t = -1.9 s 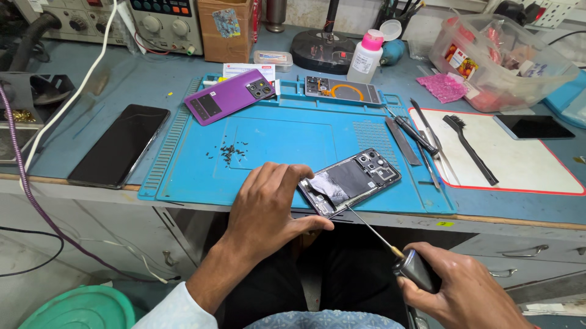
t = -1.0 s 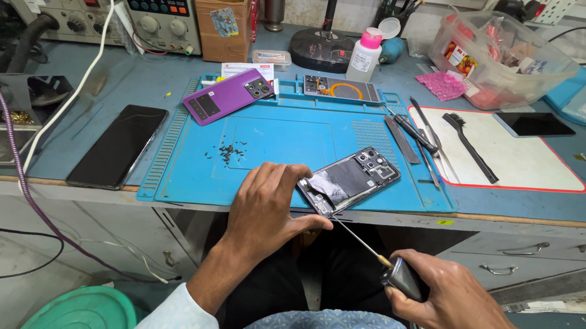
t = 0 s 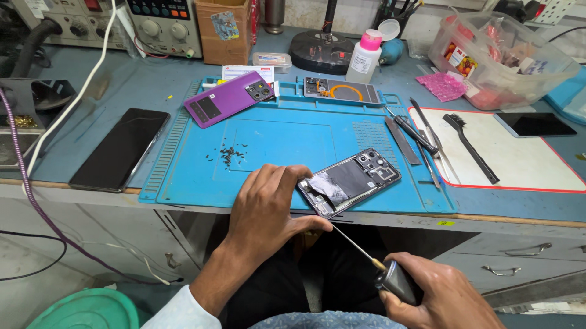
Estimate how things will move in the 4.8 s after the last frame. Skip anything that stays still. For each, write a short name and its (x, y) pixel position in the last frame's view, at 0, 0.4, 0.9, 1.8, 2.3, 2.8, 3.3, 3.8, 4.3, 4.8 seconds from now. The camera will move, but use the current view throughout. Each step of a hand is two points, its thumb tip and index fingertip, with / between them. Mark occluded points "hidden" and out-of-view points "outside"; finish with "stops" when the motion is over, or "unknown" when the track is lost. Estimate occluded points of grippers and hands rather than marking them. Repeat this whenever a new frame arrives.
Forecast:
electric rotary tool with thin metal rod: (398, 285) (400, 285) (390, 284) (391, 294) (382, 279) (380, 277) (392, 277) (405, 273) (410, 272) (455, 225)
left hand: (333, 229)/(304, 174) (325, 221)/(303, 169) (319, 252)/(348, 228) (298, 259)/(323, 236) (307, 221)/(320, 187) (269, 181)/(264, 135) (247, 167)/(250, 152) (333, 208)/(319, 159) (332, 215)/(324, 160) (333, 218)/(340, 164)
right hand: (388, 296)/(389, 262) (388, 295)/(391, 263) (379, 299)/(373, 262) (395, 307)/(377, 272) (364, 295)/(365, 258) (372, 292)/(368, 260) (380, 284)/(379, 257) (399, 267)/(394, 253) (404, 271)/(401, 252) (437, 230)/(450, 225)

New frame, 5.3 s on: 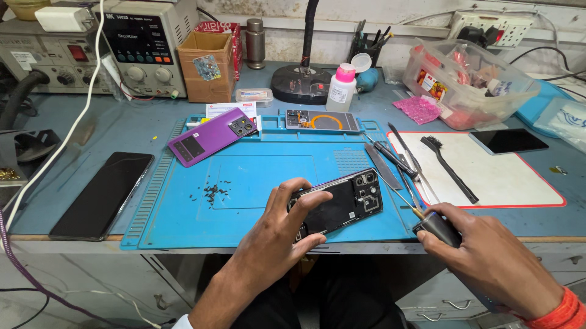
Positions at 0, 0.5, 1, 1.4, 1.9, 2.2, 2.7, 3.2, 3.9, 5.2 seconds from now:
electric rotary tool with thin metal rod: (440, 232) (430, 234) (431, 234) (428, 235) (428, 235) (421, 237) (440, 230) (443, 247) (456, 265) (466, 226)
left hand: (324, 244)/(326, 193) (324, 243)/(327, 194) (325, 244)/(328, 195) (325, 243)/(326, 194) (325, 243)/(327, 194) (324, 244)/(327, 195) (324, 243)/(325, 194) (323, 243)/(324, 193) (322, 243)/(322, 185) (316, 228)/(315, 178)
right hand: (420, 234)/(431, 221) (410, 239)/(422, 226) (411, 241)/(423, 230) (409, 238)/(421, 229) (406, 239)/(418, 231) (402, 243)/(415, 236) (421, 234)/(435, 223) (424, 250)/(440, 249) (437, 271)/(457, 259) (464, 245)/(439, 208)

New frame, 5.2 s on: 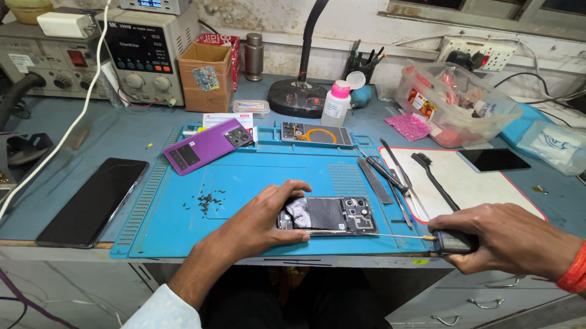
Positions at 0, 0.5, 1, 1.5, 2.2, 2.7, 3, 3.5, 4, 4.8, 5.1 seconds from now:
electric rotary tool with thin metal rod: (455, 242) (455, 242) (456, 243) (454, 242) (451, 245) (444, 244) (440, 242) (434, 240) (431, 239) (427, 239) (424, 239)
right hand: (453, 261)/(429, 223) (456, 262)/(428, 223) (456, 264)/(428, 223) (453, 264)/(426, 223) (447, 267)/(425, 225) (443, 264)/(418, 224) (437, 264)/(413, 223) (432, 261)/(410, 222) (431, 260)/(409, 221) (426, 259)/(404, 223) (424, 257)/(399, 223)

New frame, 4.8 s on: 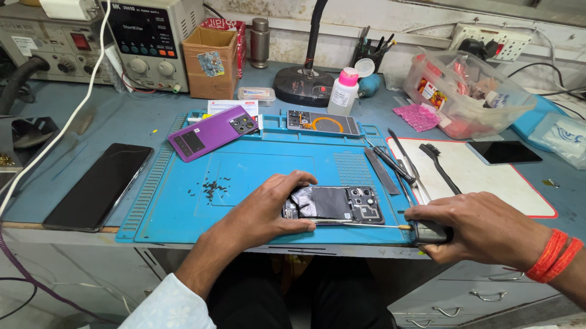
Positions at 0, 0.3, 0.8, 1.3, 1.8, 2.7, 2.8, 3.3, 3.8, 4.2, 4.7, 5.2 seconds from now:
electric rotary tool with thin metal rod: (431, 232) (427, 233) (423, 231) (420, 231) (417, 231) (407, 229) (406, 229) (399, 229) (394, 228) (389, 227) (386, 226) (379, 228)
left hand: (313, 230)/(313, 184) (313, 231)/(312, 184) (313, 231)/(313, 183) (318, 231)/(312, 178) (313, 239)/(316, 178) (310, 204)/(308, 166) (310, 203)/(310, 166) (310, 201)/(310, 167) stops
right hand: (429, 252)/(408, 216) (428, 250)/(403, 216) (421, 252)/(400, 215) (419, 251)/(397, 214) (417, 251)/(392, 215) (407, 249)/(384, 213) (407, 247)/(383, 212) (399, 249)/(374, 210) (394, 251)/(372, 211) (385, 250)/(362, 209) (383, 250)/(360, 208) (377, 254)/(355, 211)

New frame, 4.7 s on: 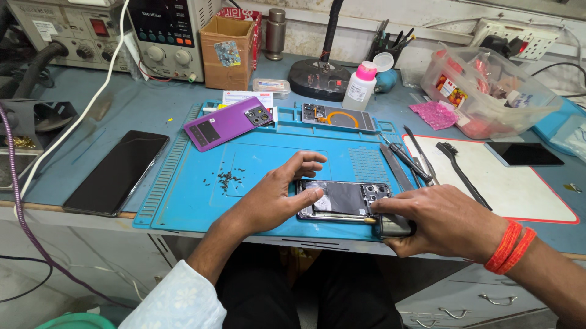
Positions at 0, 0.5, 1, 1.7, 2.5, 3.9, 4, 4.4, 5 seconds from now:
left hand: (323, 194)/(324, 161) (324, 194)/(323, 162) (323, 193)/(324, 162) (318, 191)/(324, 162) (315, 192)/(324, 162) (308, 191)/(324, 162) stops
right hand: (393, 248)/(370, 206) (386, 252)/(365, 208) (386, 249)/(365, 209) (389, 254)/(363, 209) (401, 251)/(374, 207) (401, 254)/(377, 213) (401, 255)/(377, 213) (402, 257)/(371, 207) (398, 254)/(371, 202)

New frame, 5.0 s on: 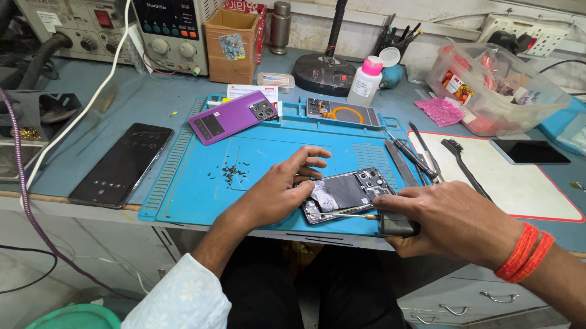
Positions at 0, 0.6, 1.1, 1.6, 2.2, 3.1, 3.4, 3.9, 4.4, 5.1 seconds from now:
electric rotary tool with thin metal rod: (399, 223) (413, 230) (419, 277) (417, 278) (435, 233) stops
left hand: (309, 183)/(326, 157) (320, 215)/(335, 178) (307, 259)/(336, 232) (296, 243)/(328, 212) (258, 186)/(255, 182) (229, 170)/(227, 176) (290, 186)/(280, 184) (320, 231)/(315, 184) (321, 235)/(328, 174) (320, 234)/(317, 152)
right hand: (399, 250)/(374, 198) (405, 249)/(390, 206) (422, 300)/(394, 251) (422, 298)/(392, 249) (415, 243)/(417, 218) (412, 236)/(414, 216) (413, 239)/(416, 218) (412, 239)/(416, 221) stops

